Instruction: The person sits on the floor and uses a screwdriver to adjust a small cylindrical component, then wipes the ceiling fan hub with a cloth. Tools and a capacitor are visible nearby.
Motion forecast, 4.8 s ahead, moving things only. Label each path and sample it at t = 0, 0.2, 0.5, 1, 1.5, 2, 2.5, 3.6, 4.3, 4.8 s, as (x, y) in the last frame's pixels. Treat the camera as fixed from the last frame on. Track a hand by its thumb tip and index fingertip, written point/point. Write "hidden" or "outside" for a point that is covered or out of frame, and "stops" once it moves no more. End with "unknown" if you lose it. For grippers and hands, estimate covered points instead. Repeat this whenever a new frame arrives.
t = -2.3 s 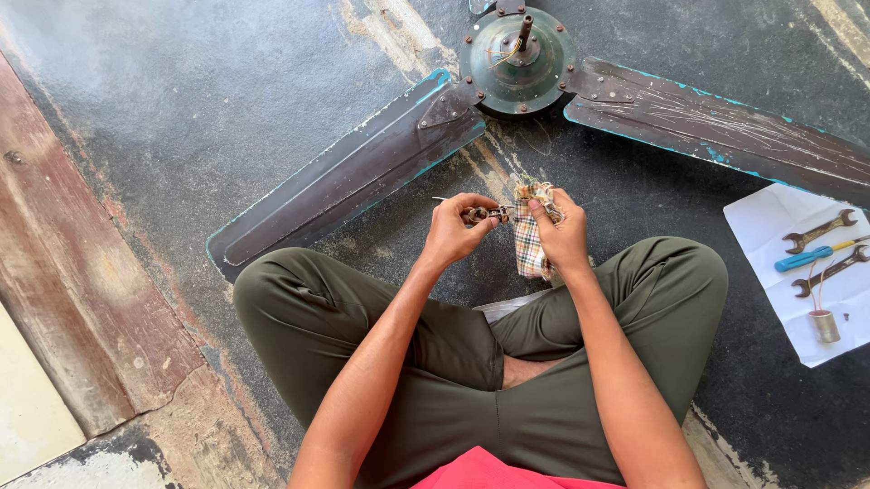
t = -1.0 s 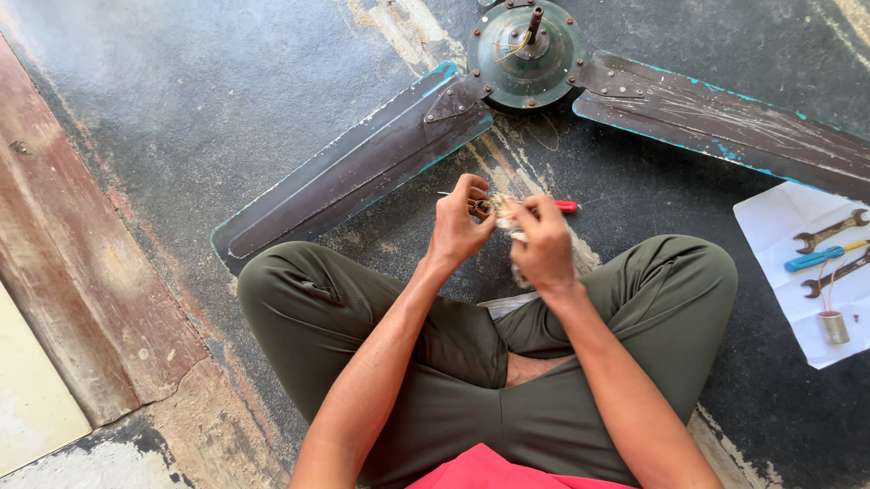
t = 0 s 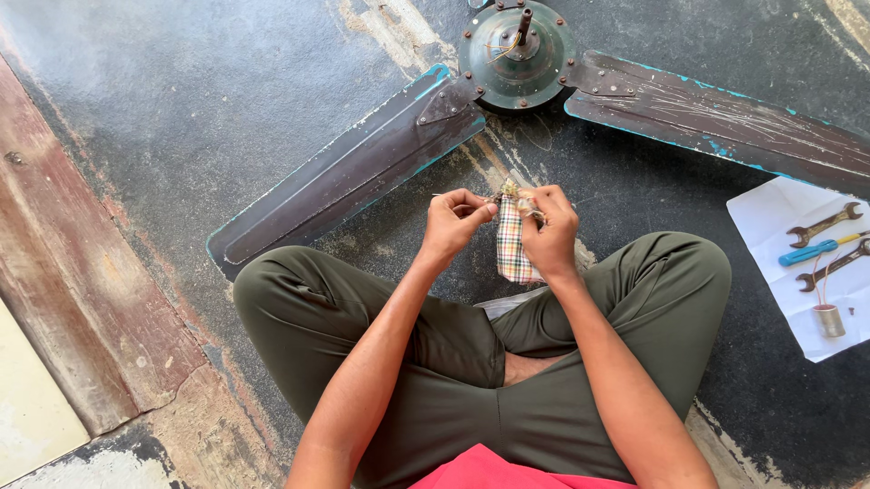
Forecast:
small metal ring clamp with terminal block: (491, 202) (492, 204) (495, 199) (491, 193) (484, 187) (482, 184) (481, 183) (492, 184) (497, 196) (493, 196)
plaid cloth: (514, 238) (511, 244) (514, 248) (539, 248) (559, 233) (579, 190) (568, 198) (528, 206) (519, 210) (514, 211)
left hand: (493, 208)/(486, 212) (494, 212)/(487, 213) (489, 205)/(485, 206) (481, 195)/(478, 198) (475, 192)/(473, 195) (469, 187)/(470, 193) (469, 186)/(470, 193) (476, 192)/(473, 197) (494, 209)/(489, 206) (488, 205)/(484, 208)
right hand: (524, 203)/(520, 189) (518, 219)/(501, 193) (522, 222)/(505, 202) (536, 212)/(540, 208) (565, 193)/(558, 184) (582, 185)/(576, 179) (574, 192)/(577, 179) (528, 209)/(529, 193) (525, 213)/(519, 196) (521, 214)/(517, 203)

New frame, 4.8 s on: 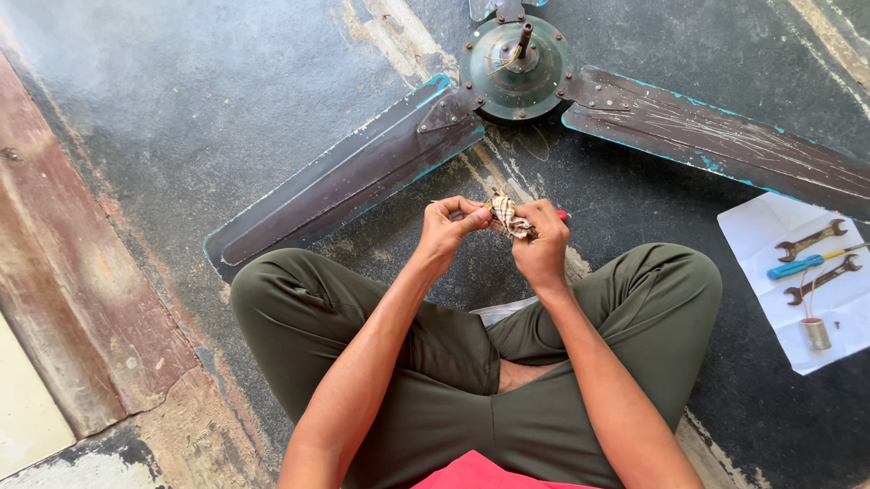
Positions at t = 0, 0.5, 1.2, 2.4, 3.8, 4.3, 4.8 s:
small metal ring clamp with terminal block: (491, 204) (474, 188) (477, 192) (485, 203) (490, 204) (479, 185) (532, 128)
plaid cloth: (511, 219) (532, 211) (518, 218) (525, 214) (525, 218) (556, 204) (564, 203)
left hand: (485, 213)/(481, 216) (464, 195)/(470, 203) (479, 202)/(471, 176) (493, 213)/(482, 194) (495, 214)/(486, 196) (480, 188)/(470, 172) (514, 133)/(516, 132)
right hand: (518, 223)/(514, 211) (528, 210)/(538, 200) (516, 218)/(516, 199) (510, 221)/(537, 220) (530, 219)/(532, 210) (549, 203)/(562, 194) (569, 196)/(575, 169)

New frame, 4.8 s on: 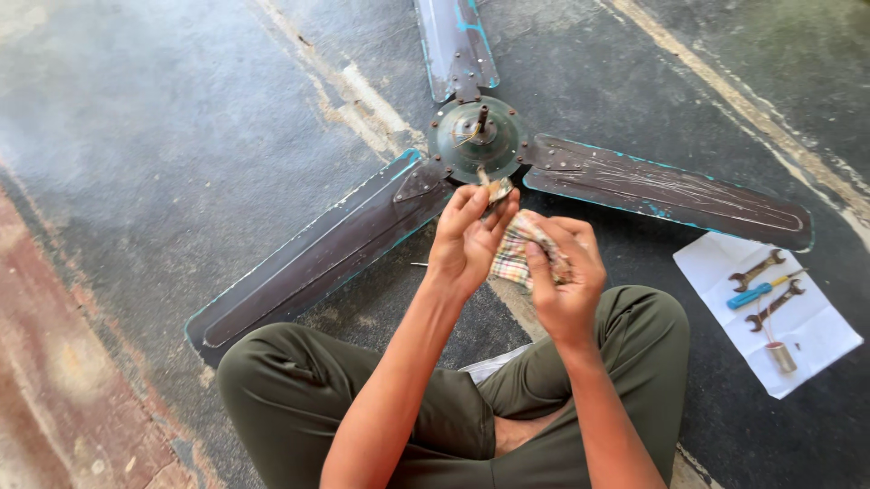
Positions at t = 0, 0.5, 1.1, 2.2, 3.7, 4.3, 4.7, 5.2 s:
small metal ring clamp with terminal block: (493, 190) (489, 198) (501, 209) (503, 211) (497, 208) (503, 209) (503, 217) (510, 211)
plaid cloth: (527, 250) (499, 230) (507, 238) (510, 241) (505, 256) (534, 241) (531, 230) (553, 234)
left hand: (480, 194)/(481, 194) (481, 203)/(481, 195) (496, 214)/(492, 209) (495, 214)/(486, 213) (486, 206)/(487, 202) (504, 221)/(482, 196) (512, 223)/(504, 205) (511, 219)/(506, 207)
right hand: (531, 244)/(534, 221) (503, 239)/(492, 203) (512, 245)/(507, 216) (514, 235)/(510, 220) (511, 266)/(499, 232) (544, 246)/(533, 207) (540, 244)/(521, 211) (553, 243)/(540, 204)

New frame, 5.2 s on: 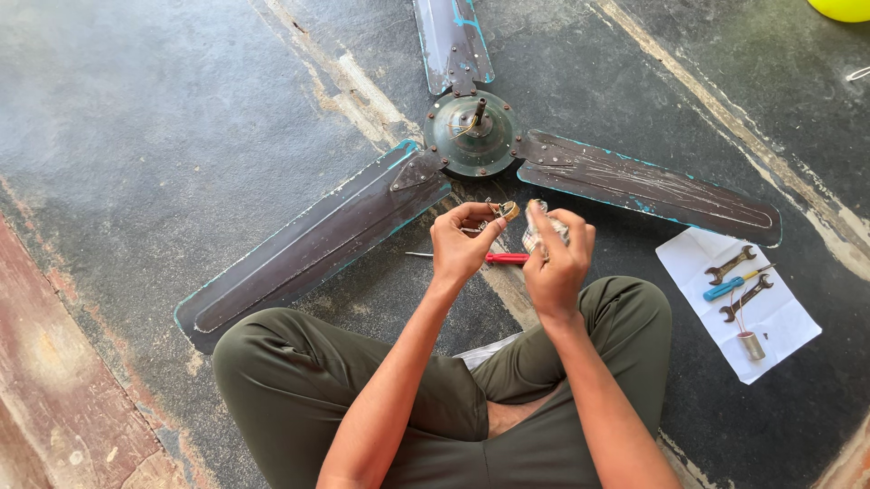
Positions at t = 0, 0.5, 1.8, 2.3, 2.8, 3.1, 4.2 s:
small metal ring clamp with terminal block: (499, 213) (501, 216) (499, 223) (501, 230) (504, 232) (509, 238) (493, 228)
plaid cloth: (542, 234) (538, 233) (521, 230) (524, 241) (532, 251) (527, 251) (540, 253)
left hand: (501, 220)/(495, 210) (503, 223)/(496, 209) (499, 224)/(499, 213) (498, 232)/(504, 217) (499, 232)/(500, 217) (499, 238)/(505, 222) (490, 230)/(494, 208)
right hand: (542, 243)/(532, 205) (544, 240)/(536, 204) (527, 242)/(516, 212) (528, 230)/(520, 214) (533, 238)/(523, 228) (529, 237)/(520, 226) (546, 247)/(534, 234)

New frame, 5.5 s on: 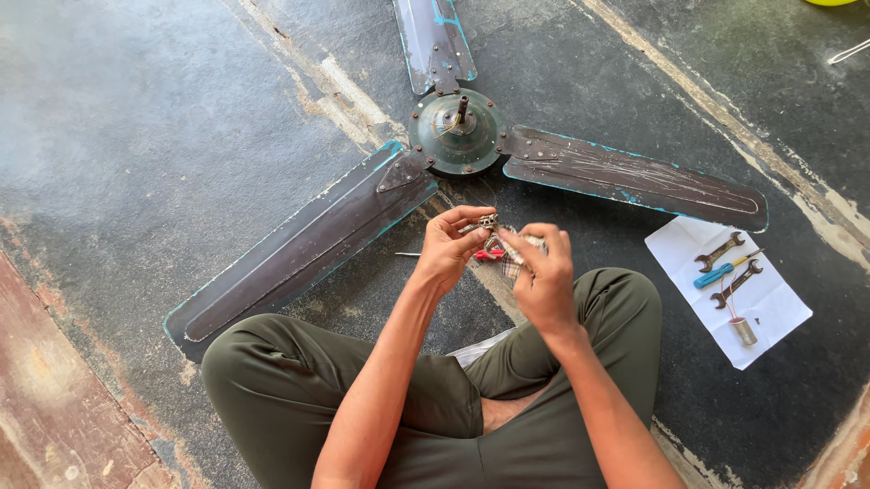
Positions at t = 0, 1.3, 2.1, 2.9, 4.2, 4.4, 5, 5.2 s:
plaid cloth: (519, 253) (520, 246) (522, 246) (513, 250) (523, 237) (533, 229) (526, 238) (529, 240)
right hand: (527, 260)/(501, 230) (524, 254)/(503, 230) (525, 252)/(505, 227) (521, 248)/(504, 227) (524, 251)/(502, 232) (532, 242)/(511, 219) (529, 253)/(507, 226) (531, 254)/(508, 227)

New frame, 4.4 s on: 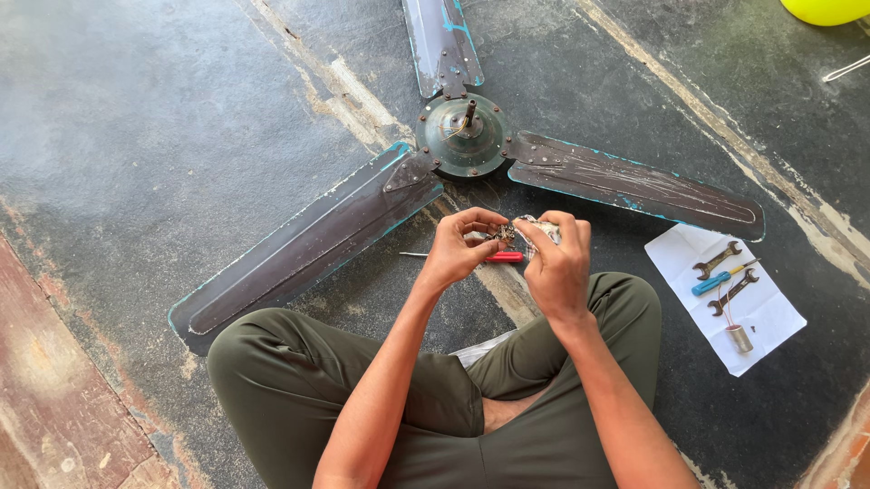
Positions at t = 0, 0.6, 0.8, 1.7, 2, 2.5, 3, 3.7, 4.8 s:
small metal ring clamp with terminal block: (493, 235) (488, 238) (485, 238) (487, 240) (465, 228) (460, 232) (461, 263) (524, 251) (672, 280)
plaid cloth: (538, 232) (532, 241) (535, 242) (541, 251) (515, 268) (486, 293) (515, 298) stops
gray cylindrical capacitor with wires: (739, 340) (739, 340) (739, 340) (739, 340) (739, 340) (739, 340) (739, 340) (739, 340) (702, 322)
left hand: (500, 245)/(503, 223) (500, 243)/(495, 223) (498, 244)/(495, 216) (498, 247)/(498, 213) (476, 228)/(477, 209) (457, 224)/(458, 213) (445, 258)/(445, 253) (515, 257)/(512, 244) (667, 283)/(667, 279)
right hand: (538, 244)/(518, 220) (535, 255)/(513, 227) (536, 255)/(514, 228) (544, 256)/(524, 228) (522, 267)/(516, 245) (480, 287)/(478, 276) (489, 270)/(489, 256) (541, 259)/(539, 243) (690, 323)/(702, 318)

